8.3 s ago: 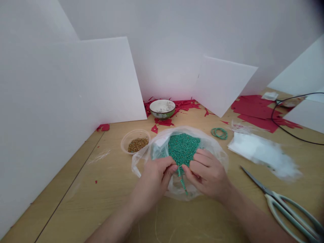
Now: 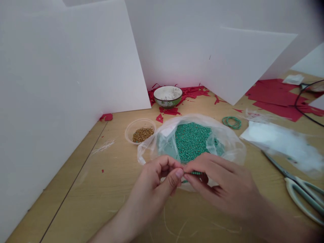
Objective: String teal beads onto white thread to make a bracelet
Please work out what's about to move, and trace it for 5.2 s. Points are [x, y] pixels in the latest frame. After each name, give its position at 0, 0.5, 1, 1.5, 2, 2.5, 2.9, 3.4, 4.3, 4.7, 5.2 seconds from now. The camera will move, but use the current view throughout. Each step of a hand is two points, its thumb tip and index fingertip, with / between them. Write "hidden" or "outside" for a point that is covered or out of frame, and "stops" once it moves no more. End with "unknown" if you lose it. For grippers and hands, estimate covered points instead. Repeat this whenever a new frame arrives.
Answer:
teal bead bracelet: [191, 175] [191, 177] [190, 180] [192, 179] [188, 177] [191, 185] [191, 188] [190, 185] [191, 185] [191, 183] [188, 169]
left hand: [186, 170]/[184, 176] [185, 169]/[183, 176] [189, 173]/[183, 185] [185, 171]/[183, 182] [184, 172]/[183, 175] [188, 172]/[184, 180] [185, 173]/[188, 182] [186, 175]/[188, 180] [187, 172]/[184, 183] [184, 170]/[184, 180] [178, 165]/[182, 162]
right hand: [191, 175]/[187, 175] [191, 175]/[188, 176] [193, 179]/[189, 182] [190, 179]/[189, 181] [191, 175]/[187, 171] [191, 178]/[190, 181] [191, 182]/[189, 183] [192, 180]/[189, 180] [190, 184]/[187, 184] [188, 183]/[185, 177] [193, 171]/[190, 165]

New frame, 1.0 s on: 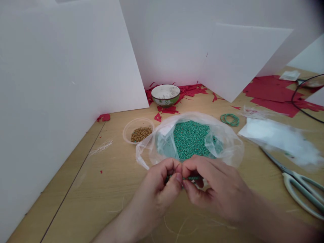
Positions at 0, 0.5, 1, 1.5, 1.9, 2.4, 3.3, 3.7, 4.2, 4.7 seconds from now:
teal bead bracelet: [188, 179] [190, 177] [187, 175] [190, 184] [189, 187] [189, 183] [190, 183] [190, 181] [186, 168] [183, 172]
left hand: [187, 172]/[181, 183] [183, 170]/[181, 181] [182, 171]/[181, 174] [185, 171]/[183, 179] [182, 172]/[186, 181] [183, 173]/[186, 179] [185, 171]/[182, 182] [182, 169]/[182, 179] [176, 164]/[180, 161] [172, 152]/[173, 156]
right hand: [191, 178]/[187, 181] [188, 177]/[187, 180] [189, 174]/[185, 170] [189, 177]/[188, 180] [189, 181]/[187, 181] [190, 179]/[187, 179] [188, 183]/[185, 183] [186, 182]/[183, 176] [191, 170]/[188, 164] [187, 165]/[188, 150]

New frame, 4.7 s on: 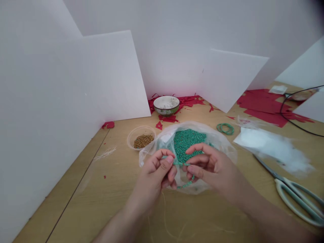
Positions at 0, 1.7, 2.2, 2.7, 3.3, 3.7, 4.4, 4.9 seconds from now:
teal bead bracelet: [183, 175] [226, 130] stops
long white thread: [166, 223] [166, 223] [166, 223] [166, 223] [166, 223] [166, 224] [167, 227] [162, 213]
left hand: [174, 156]/[175, 159] [142, 201]/[142, 196] [141, 191]/[145, 199] [151, 191]/[154, 191] [157, 195]/[158, 191] [197, 213]/[201, 206] [166, 206]/[167, 216] [139, 186]/[141, 192]
right hand: [187, 167]/[187, 155] [228, 224]/[224, 223] unknown

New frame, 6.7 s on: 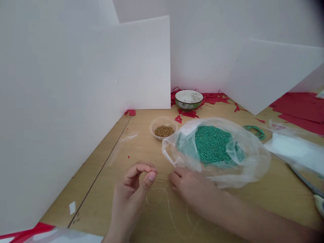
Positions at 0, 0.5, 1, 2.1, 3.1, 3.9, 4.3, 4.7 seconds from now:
long white thread: hidden [188, 215] hidden hidden [173, 133] [221, 182] [213, 156] [213, 154]
thin beading needle: [156, 172] [155, 171] [152, 172] [153, 177] hidden [217, 171] [215, 152] [212, 151]

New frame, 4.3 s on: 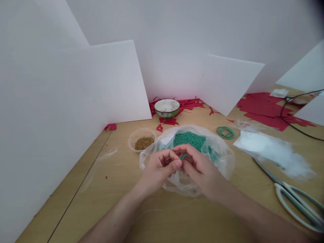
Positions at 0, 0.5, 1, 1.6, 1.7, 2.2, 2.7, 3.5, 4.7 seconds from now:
long white thread: [181, 165] [183, 162] [185, 157] [183, 161] [183, 161] [184, 161] [184, 161] [183, 161] [185, 163]
left hand: [183, 161]/[179, 166] [178, 161]/[176, 165] [183, 165]/[183, 164] [184, 165]/[185, 166] [185, 165]/[184, 166] [185, 166]/[186, 167] [185, 165]/[185, 166] [182, 163]/[183, 161] [189, 169]/[188, 169]
right hand: [181, 160]/[172, 149] [182, 156]/[184, 161] [188, 164]/[189, 164] [187, 168]/[187, 167] [187, 168]/[187, 167] [188, 169]/[187, 168] [188, 169]/[187, 168] [188, 167]/[188, 167] [190, 166]/[187, 165]

